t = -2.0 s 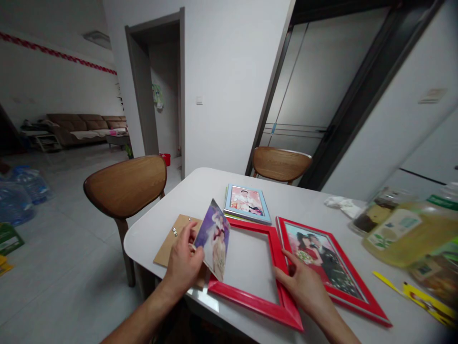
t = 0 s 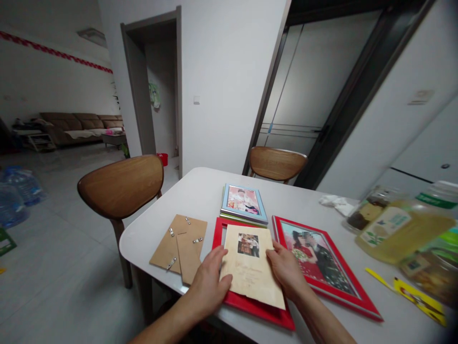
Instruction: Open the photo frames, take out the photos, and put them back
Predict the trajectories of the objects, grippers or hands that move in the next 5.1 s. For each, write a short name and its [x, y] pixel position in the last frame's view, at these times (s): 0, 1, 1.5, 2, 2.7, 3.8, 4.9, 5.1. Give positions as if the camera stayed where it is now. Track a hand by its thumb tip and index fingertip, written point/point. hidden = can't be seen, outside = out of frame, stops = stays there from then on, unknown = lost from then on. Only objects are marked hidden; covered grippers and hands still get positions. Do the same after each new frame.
brown backing board of the red frame: [180, 246] [181, 247] [188, 243] [226, 260] [250, 259] [244, 257] stops
left hand: [225, 276]/[227, 249] [168, 280]/[169, 250] [180, 276]/[179, 246] [210, 317]/[213, 261] [245, 307]/[238, 263] [237, 307]/[233, 286] [235, 301]/[231, 283] [235, 305]/[231, 285]
right hand: [269, 251]/[259, 237] [199, 264]/[200, 250] [208, 266]/[199, 239] [255, 266]/[251, 251] [286, 280]/[276, 265] [254, 287]/[245, 272] [258, 254]/[258, 258] [259, 257]/[258, 262]

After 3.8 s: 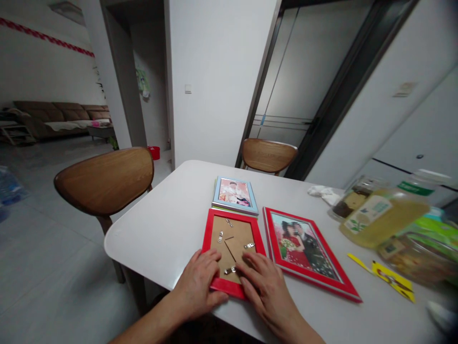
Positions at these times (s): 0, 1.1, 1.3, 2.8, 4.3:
red photo frame: [235, 248] [235, 248] [235, 248] [235, 248] [308, 243]
left hand: [226, 300]/[222, 280] [224, 295]/[220, 277] [223, 299]/[221, 279] [225, 299]/[220, 275] [274, 255]/[266, 234]
right hand: [243, 280]/[235, 265] [248, 247]/[247, 250] [248, 250]/[248, 254] [238, 214]/[236, 218] [327, 236]/[327, 232]

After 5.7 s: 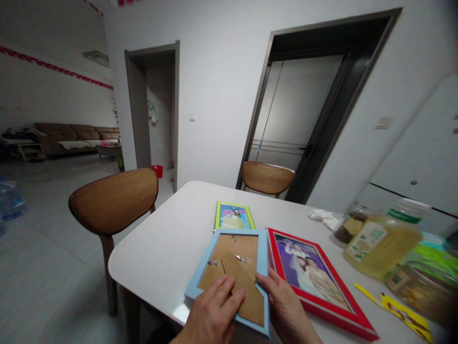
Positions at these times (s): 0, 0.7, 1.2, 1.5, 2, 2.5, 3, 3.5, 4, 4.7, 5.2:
light blue photo frame: [233, 274] [233, 283] stops
pink photo with cream back: [237, 214] [237, 214] [237, 214] [237, 214] [237, 214] [237, 214] [237, 214] [237, 214] [237, 214] [237, 214] [231, 273]
brown backing board of the blue frame: [233, 273] [232, 282] [232, 282] [232, 282] [232, 282] [232, 282] [232, 282] [232, 282] [224, 271] [170, 264] [167, 264]
left hand: [225, 320]/[245, 292] [206, 291]/[209, 265] [200, 289]/[207, 265] [199, 288]/[206, 263] [199, 289]/[206, 262] [200, 288]/[206, 262] [201, 287]/[205, 262] [200, 287]/[205, 261] [210, 269]/[211, 260] [158, 257]/[158, 244] [252, 320]/[256, 280]
right hand: [256, 267]/[247, 253] [245, 279]/[241, 268] [230, 252]/[229, 254] [227, 250]/[223, 246] [211, 263]/[210, 266] [226, 308]/[219, 307] [244, 275]/[239, 270] [232, 296]/[234, 277] [233, 286]/[231, 268] [259, 291]/[261, 270] [254, 276]/[261, 253]

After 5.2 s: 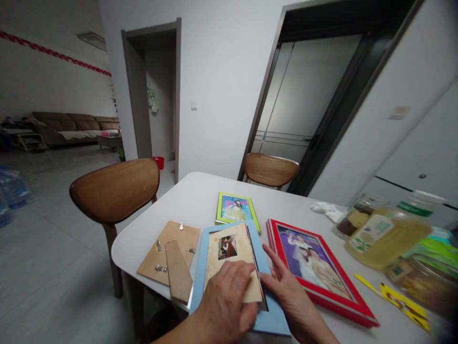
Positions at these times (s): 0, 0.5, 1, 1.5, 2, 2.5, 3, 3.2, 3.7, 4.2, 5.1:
pink photo with cream back: [232, 263] [203, 252] [204, 250] [220, 246] [235, 269] [232, 267] [233, 269] [233, 269] [233, 269] hidden hidden
brown backing board of the blue frame: [171, 256] [171, 256] [171, 256] [171, 256] [171, 256] [171, 256] [174, 254] [173, 253] [219, 268] [235, 263] [233, 264]
left hand: [254, 309]/[259, 270] [170, 266]/[174, 248] [193, 278]/[207, 261] [205, 256]/[211, 251] [213, 309]/[218, 277] [221, 312]/[222, 283] [162, 297]/[165, 257] [153, 290]/[161, 263] [212, 305]/[213, 272] [226, 294]/[227, 286] [226, 314]/[221, 294]
right hand: [257, 267]/[264, 245] [263, 282]/[263, 265] [261, 283]/[260, 269] [241, 252]/[234, 243] [253, 258]/[255, 246] [242, 263]/[245, 253] [217, 267]/[216, 257] [168, 287]/[176, 266] [239, 296]/[231, 275] [249, 292]/[244, 277] [250, 266]/[246, 259]

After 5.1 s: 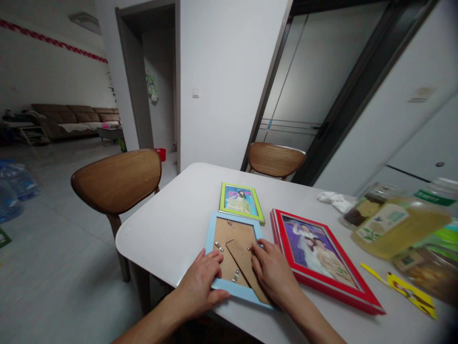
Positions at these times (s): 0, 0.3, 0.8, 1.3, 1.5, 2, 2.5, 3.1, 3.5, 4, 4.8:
light blue photo frame: [237, 256] [237, 256] [237, 256] [237, 256] [237, 256] [237, 256] [235, 259] [291, 242] [336, 246] [323, 246] [312, 226]
pink photo with cream back: hidden hidden hidden hidden hidden hidden hidden [272, 233] [324, 240] [318, 243] [312, 225]
lime green photo frame: [240, 202] [240, 202] [240, 202] [240, 202] [240, 202] [240, 202] [240, 202] [240, 202] [240, 202] [240, 202] [248, 218]
left hand: [229, 301]/[224, 282] [229, 301]/[224, 281] [228, 301]/[224, 282] [227, 301]/[222, 281] [227, 302]/[222, 282] [226, 302]/[223, 282] [223, 298]/[220, 279] [273, 259]/[246, 223] [303, 261]/[299, 246] [294, 273]/[287, 242] [246, 253]/[235, 235]
right hand: [254, 255]/[250, 248] [254, 252]/[252, 254] [222, 253]/[215, 249] [219, 250]/[213, 251] [219, 254]/[213, 257] [230, 221]/[232, 226] [250, 219]/[247, 219] [295, 246]/[290, 231] [352, 243]/[349, 237] [361, 270]/[352, 260] [280, 269]/[274, 251]

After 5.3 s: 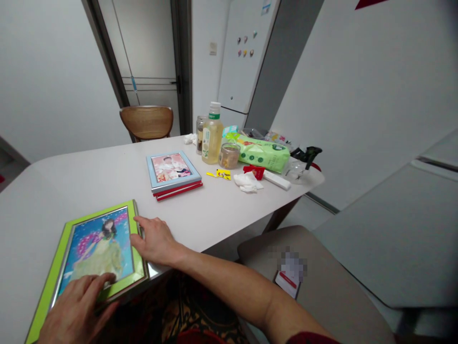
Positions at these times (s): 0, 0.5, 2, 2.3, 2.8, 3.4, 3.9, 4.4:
lime green photo frame: [97, 258] [38, 247] [117, 231] [117, 231] [117, 231] [117, 231] [108, 224] [108, 226]
brown backing board of the green frame: hidden [59, 242] [115, 230] [115, 230] [115, 230] [115, 230] [108, 222] [102, 214]
left hand: [119, 298]/[116, 281] [35, 271]/outside [100, 278]/[95, 267] [100, 279]/[94, 266] [101, 279]/[94, 267] [103, 278]/[97, 265] [101, 264]/[96, 252] [86, 241]/[72, 228]
right hand: [132, 237]/[133, 219] [73, 283]/[68, 243] [127, 215]/[124, 215] [120, 216]/[117, 215] [86, 230]/[92, 230] [102, 216]/[98, 213] [109, 228]/[113, 219] [114, 221]/[112, 211]

